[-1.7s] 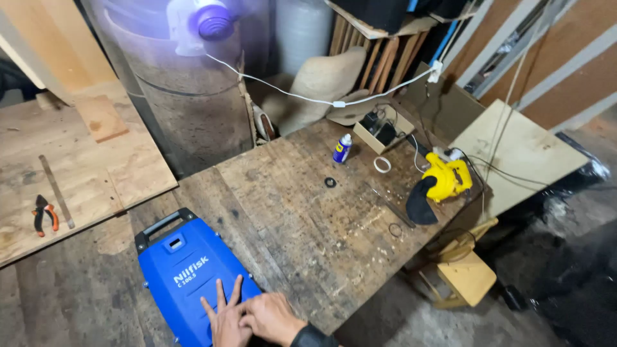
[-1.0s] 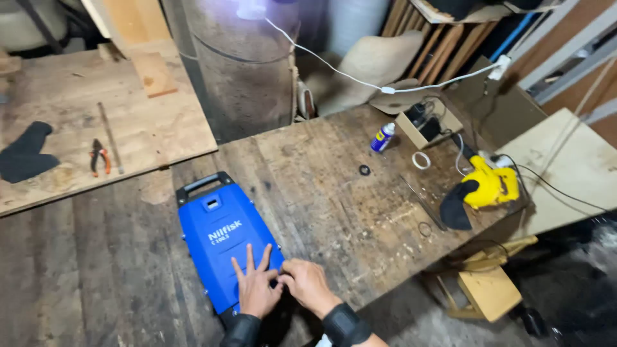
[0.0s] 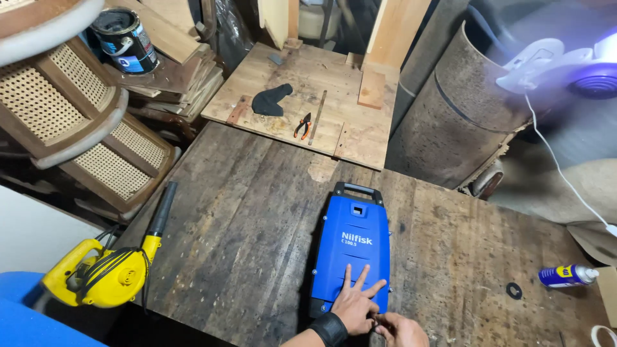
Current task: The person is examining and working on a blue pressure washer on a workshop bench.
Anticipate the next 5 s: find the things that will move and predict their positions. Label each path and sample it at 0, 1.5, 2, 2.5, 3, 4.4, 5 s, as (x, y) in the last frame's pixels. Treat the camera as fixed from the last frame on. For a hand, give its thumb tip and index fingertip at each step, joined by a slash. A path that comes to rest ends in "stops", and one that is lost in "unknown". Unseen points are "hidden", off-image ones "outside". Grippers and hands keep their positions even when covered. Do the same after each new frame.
left hand: (372, 326)/(370, 322) (369, 328)/(372, 322) (369, 328)/(375, 321) (364, 322)/(367, 319) (364, 325)/(369, 322) (361, 325)/(364, 312) (358, 325)/(360, 313)
right hand: (378, 331)/(377, 317) (375, 337)/(374, 323) (372, 321)/(376, 318) (369, 319)/(377, 321) (365, 322)/(374, 326) (373, 328)/(375, 319) (376, 325)/(386, 328)

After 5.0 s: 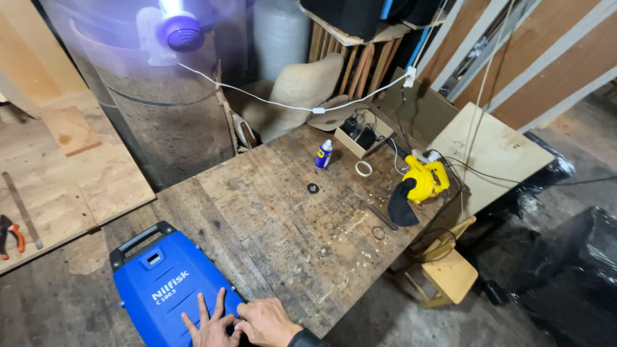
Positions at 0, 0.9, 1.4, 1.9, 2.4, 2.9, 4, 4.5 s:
blue Nilfisk pressure washer: (175, 297) (171, 297) (168, 299) (175, 292) (180, 298) (175, 301) (189, 298) (182, 299)
small metal hex key: hidden (245, 287) hidden hidden hidden (219, 319) hidden hidden
left hand: (242, 331)/(236, 322) (247, 319)/(197, 294) (232, 300)/(196, 297) (197, 307)/(196, 293) outside/(207, 307) (218, 342)/(213, 321) (232, 332)/(227, 329) (222, 336)/(223, 323)
right hand: (238, 326)/(247, 318) (246, 281)/(251, 283) (242, 300)/(249, 302) (234, 317)/(241, 316) (231, 313)/(230, 310) (222, 321)/(224, 315) (229, 333)/(239, 324) (226, 334)/(213, 330)

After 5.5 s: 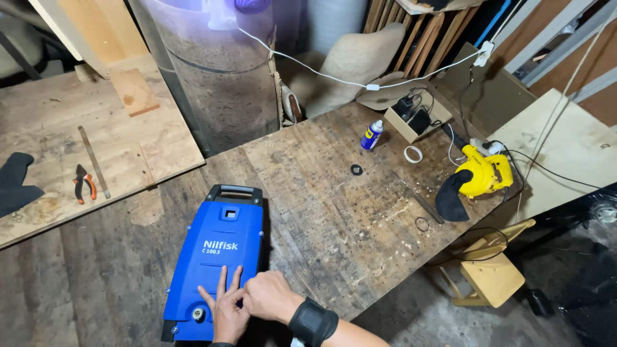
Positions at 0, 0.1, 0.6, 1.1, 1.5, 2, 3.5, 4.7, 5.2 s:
left hand: (248, 296)/(250, 296) (249, 299)/(250, 294) (246, 302)/(248, 300) (246, 301)/(248, 298) (250, 300)/(249, 298) (248, 299)/(249, 296) (249, 300)/(248, 294) (250, 302)/(250, 296) (246, 300)/(245, 277)
right hand: (248, 295)/(257, 295) (245, 299)/(253, 292) (239, 290)/(251, 290) (240, 298)/(251, 295) (238, 288)/(251, 290) (242, 290)/(252, 290) (245, 291)/(257, 290) (244, 303)/(253, 297) (240, 302)/(248, 302)

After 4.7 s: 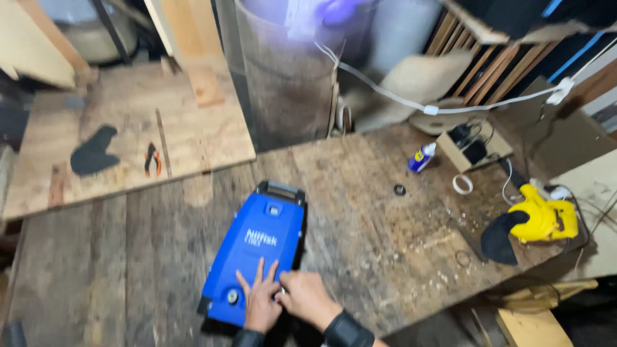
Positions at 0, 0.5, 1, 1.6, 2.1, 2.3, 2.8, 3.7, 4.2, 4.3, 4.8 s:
left hand: (282, 294)/(283, 289) (279, 292)/(282, 270) (286, 295)/(285, 286) (281, 297)/(285, 285) (290, 289)/(288, 288) (281, 295)/(281, 291) (287, 289)/(289, 275) (283, 283)/(284, 269) (281, 292)/(281, 290) stops
right hand: (279, 294)/(287, 290) (275, 293)/(282, 294) (287, 293)/(284, 289) (282, 297)/(279, 288) (288, 284)/(296, 287) (285, 291)/(281, 279) (288, 294)/(280, 288) (280, 290)/(288, 280) (291, 284)/(290, 279) (288, 283)/(287, 280) (284, 295)/(286, 285)

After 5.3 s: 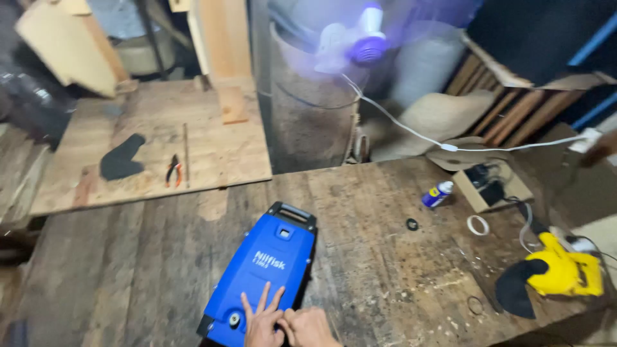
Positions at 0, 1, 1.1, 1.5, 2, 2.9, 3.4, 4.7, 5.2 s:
small metal hex key: hidden (326, 285) (323, 284) (319, 292) (295, 306) (287, 310) hidden hidden hidden
left hand: (278, 328)/(279, 322) (296, 302)/(280, 254) (293, 305)/(282, 256) (253, 311)/(280, 278) (282, 324)/(287, 296) (285, 322)/(287, 311) (281, 317)/(283, 310) (284, 320)/(273, 320) (279, 312)/(281, 309)
right hand: (281, 323)/(293, 323) (327, 284)/(336, 292) (324, 282)/(331, 288) (321, 291)/(318, 288) (295, 309)/(300, 304) (291, 309)/(297, 308) (285, 315)/(284, 310) (280, 328)/(281, 317) (270, 308)/(283, 305)

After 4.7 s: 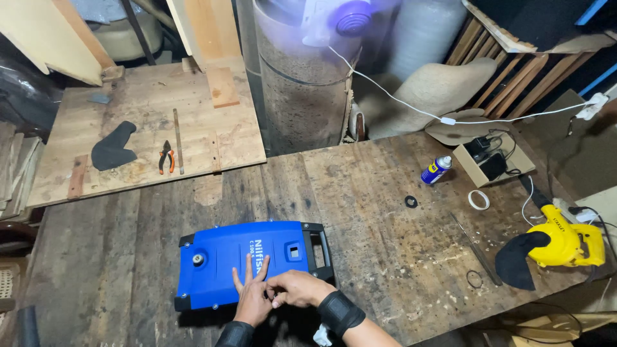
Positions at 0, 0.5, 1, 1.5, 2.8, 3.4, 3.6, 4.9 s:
small metal hex key: hidden hidden (277, 290) (315, 272) (316, 270) (311, 274) (312, 273) (327, 262)
left hand: (278, 300)/(268, 300) (273, 292)/(275, 290) (279, 301)/(276, 290) (297, 301)/(299, 283) (312, 281)/(316, 271) (312, 278)/(313, 274) (309, 275)/(313, 272) (315, 301)/(317, 274)
right hand: (273, 308)/(273, 297) (261, 290)/(275, 286) (279, 281)/(283, 281) (317, 272)/(316, 268) (320, 268)/(322, 268) (311, 277)/(315, 275) (308, 276)/(307, 270) (330, 260)/(331, 262)

